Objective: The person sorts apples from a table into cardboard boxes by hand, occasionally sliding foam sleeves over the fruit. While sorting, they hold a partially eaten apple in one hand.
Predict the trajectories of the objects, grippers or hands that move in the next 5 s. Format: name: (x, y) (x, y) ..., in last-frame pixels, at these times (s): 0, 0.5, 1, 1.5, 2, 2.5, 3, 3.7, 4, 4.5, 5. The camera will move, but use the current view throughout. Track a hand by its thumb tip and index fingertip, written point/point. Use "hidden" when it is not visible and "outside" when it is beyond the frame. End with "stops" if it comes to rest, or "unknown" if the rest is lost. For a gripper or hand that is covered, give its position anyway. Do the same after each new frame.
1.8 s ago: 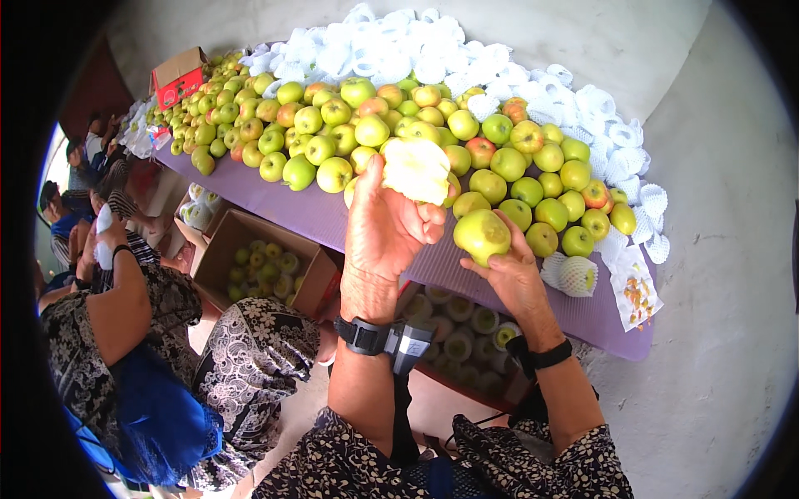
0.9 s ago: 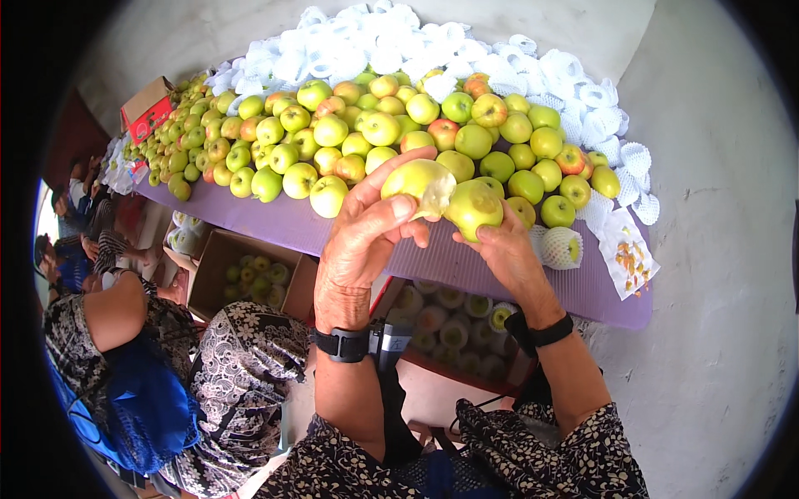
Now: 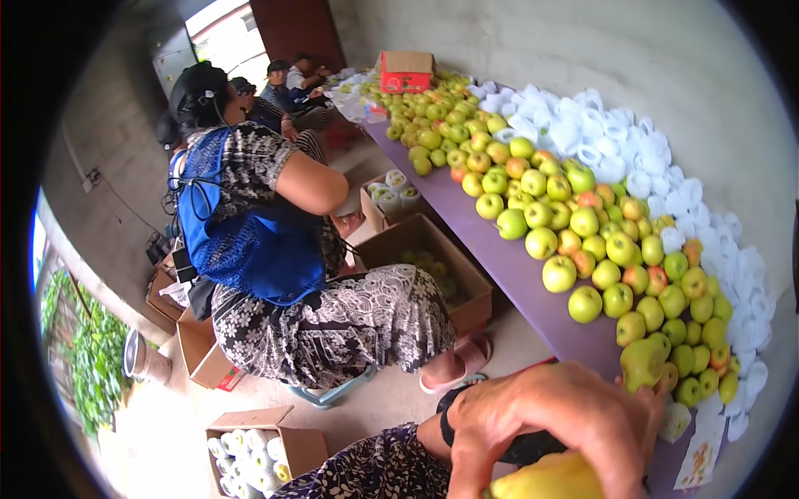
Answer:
partially eaten apple: (549, 482) hidden hidden hidden (658, 495) (696, 420) (700, 329) (681, 279) (661, 269) (639, 317) (530, 403)
large green apple with a brown bruise: (643, 363) (628, 355) (619, 360) (639, 352) (648, 344) (691, 348) (695, 359) (699, 372) (702, 365) hidden hidden
right hand: (641, 384)/(655, 350) (624, 380)/(639, 342) (614, 383)/(632, 346) (634, 372)/(648, 342) (643, 361)/(656, 334) (676, 364)/(708, 347) (668, 352)/(695, 334) (670, 344)/(693, 325) (676, 343)/(701, 316) (700, 352)/(726, 332) (581, 460)/(626, 425)

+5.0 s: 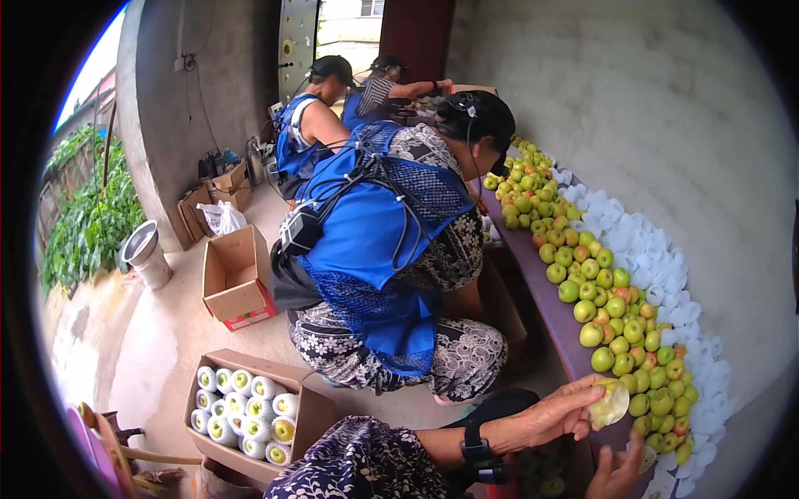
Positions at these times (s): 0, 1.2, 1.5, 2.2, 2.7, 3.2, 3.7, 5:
partially eaten apple: (607, 402) (613, 427) (599, 407) (619, 450) outside outside outside hidden
left hand: (600, 385)/(616, 387) (601, 427)/(622, 411) (582, 393)/(612, 395) (601, 435)/(629, 443) (593, 477)/(650, 479) unknown
right hand: (612, 446)/(633, 434) outside outside outside outside outside outside/(553, 496) outside

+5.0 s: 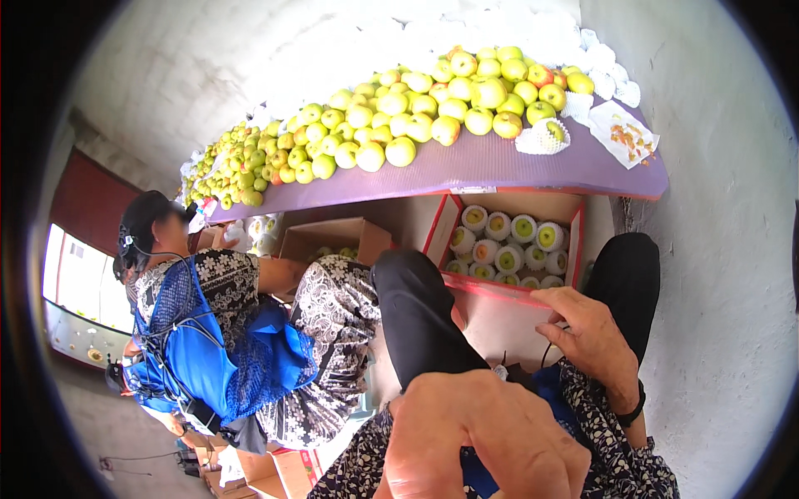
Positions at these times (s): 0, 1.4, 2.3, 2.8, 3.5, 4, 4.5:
partially eaten apple: hidden (401, 147) (375, 139) (401, 131) (459, 122) (454, 123) (438, 116)
apple in a white foam sleeve: (547, 136) (547, 136) (547, 136) (547, 136) (543, 136) (541, 115) (476, 136)
left hand: outside (374, 157)/(392, 130) (357, 149)/(369, 134) (383, 138)/(392, 127) (445, 125)/(453, 116) (441, 125)/(452, 121) (427, 122)/(444, 118)
right hand: (543, 328)/(542, 296) (521, 198)/(518, 172) (475, 168)/(473, 151) (560, 118)/(563, 103) (545, 152)/(549, 120) (540, 123)/(547, 102) (484, 151)/(481, 120)

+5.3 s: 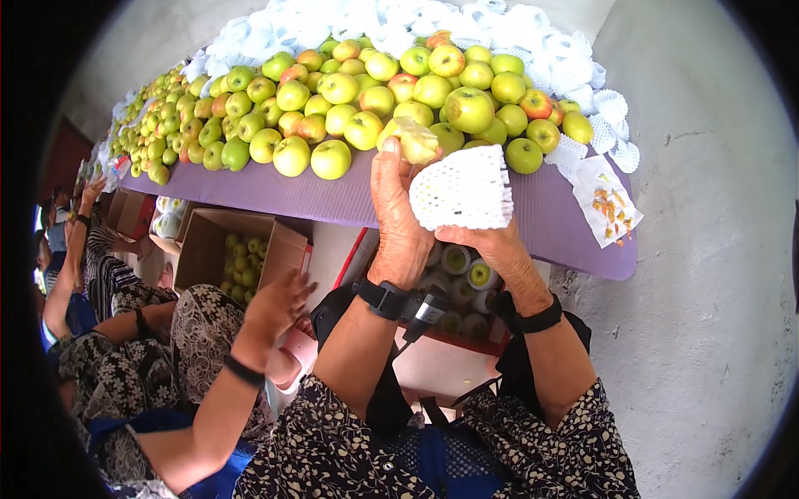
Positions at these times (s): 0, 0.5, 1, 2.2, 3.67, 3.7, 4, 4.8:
partially eaten apple: (409, 140) (412, 141) (324, 170) (113, 328) (109, 372) (110, 375) (179, 357) (300, 240)
apple in a white foam sleeve: (459, 190) (463, 193) (536, 168) (552, 175) (544, 153) (540, 154) (551, 170) (550, 204)
brown cardboard box of apples: (242, 258) (242, 258) (242, 258) (242, 258) (242, 258) (242, 258) (242, 258) (243, 207)
left hand: (388, 144)/(408, 142) (387, 142)/(423, 138) (280, 196)/(310, 144) (101, 380)/(115, 299) (103, 424)/(104, 352) (105, 424)/(106, 352) (159, 387)/(177, 340) (280, 256)/(308, 222)
right hand: (436, 234)/(447, 178) (432, 225)/(446, 176) (497, 190)/(502, 162) (519, 181)/(538, 148) (513, 164)/(537, 135) (513, 165)/(535, 135) (520, 180)/(549, 150) (305, 214)/(289, 198)

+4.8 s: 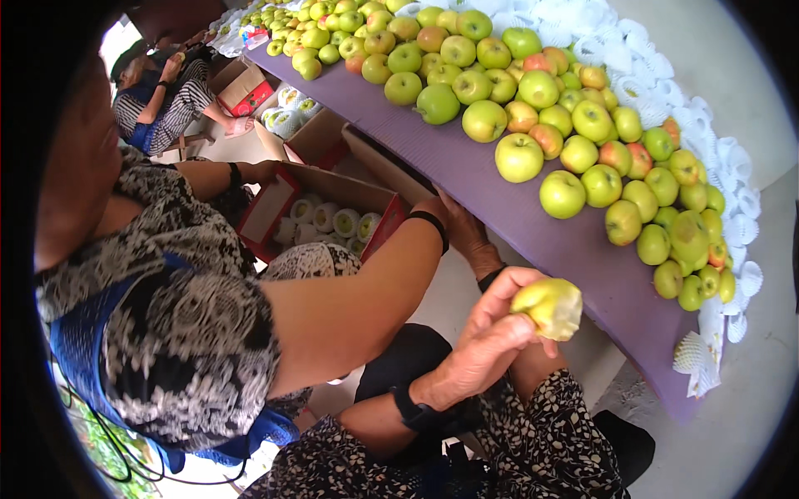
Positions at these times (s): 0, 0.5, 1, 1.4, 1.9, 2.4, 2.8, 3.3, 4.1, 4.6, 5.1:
partially eaten apple: (547, 308) (446, 247) (475, 230) (502, 217) (515, 229) (530, 309) (563, 369) (478, 341) (456, 314) (575, 265) (606, 261)
brown cardboard box of apples: (393, 168) (485, 259) (501, 270) (521, 315) (531, 346) (544, 342) (541, 353) (545, 364) stops
left hand: (527, 324)/(547, 280) (391, 252)/(445, 222) (432, 234)/(479, 212) (469, 215)/(502, 198) (490, 229)/(511, 208) (489, 336)/(525, 283) (526, 411)/(558, 338) (434, 370)/(481, 310) (417, 317)/(454, 298) (550, 264)/(575, 240) (589, 249)/(606, 240)
right hand: (447, 209)/(440, 183) (480, 298)/(486, 248) (461, 306)/(477, 303) (487, 366)/(494, 366) (529, 407)/(535, 400) (511, 379)/(513, 377) (503, 399)/(506, 389) (495, 394)/(500, 380) outside unknown

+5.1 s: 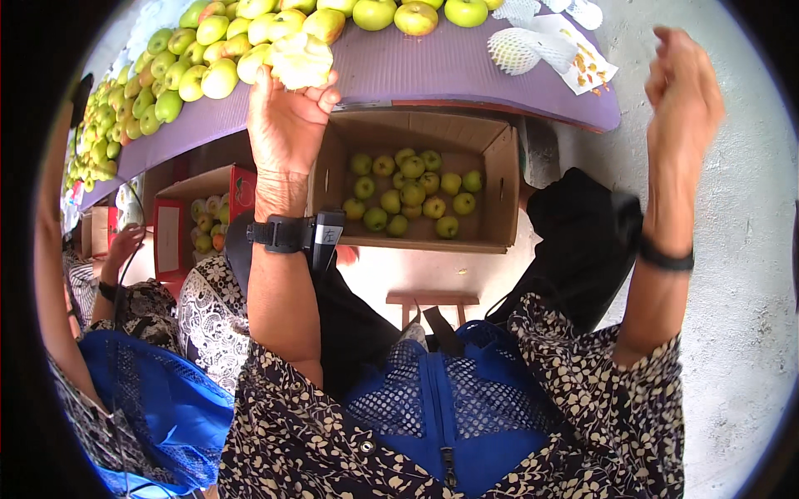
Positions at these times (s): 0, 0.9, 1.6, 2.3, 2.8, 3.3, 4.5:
partially eaten apple: (301, 60) (311, 52) (298, 58) (284, 64) (258, 60) (254, 57) (245, 73)
small green apple: hidden hidden hidden hidden (380, 159) outside outside
left hand: (254, 72)/(294, 48) (250, 66)/(317, 37) (238, 53)/(299, 24) (234, 82)/(282, 56) (224, 83)/(251, 54) (217, 85)/(253, 46) (191, 118)/(241, 47)
right hand: (681, 37)/(657, 30) (462, 172)/(464, 166) (414, 182)/(425, 160) (404, 188)/(407, 163) (409, 195)/(391, 158) outside (370, 161)/(363, 146)

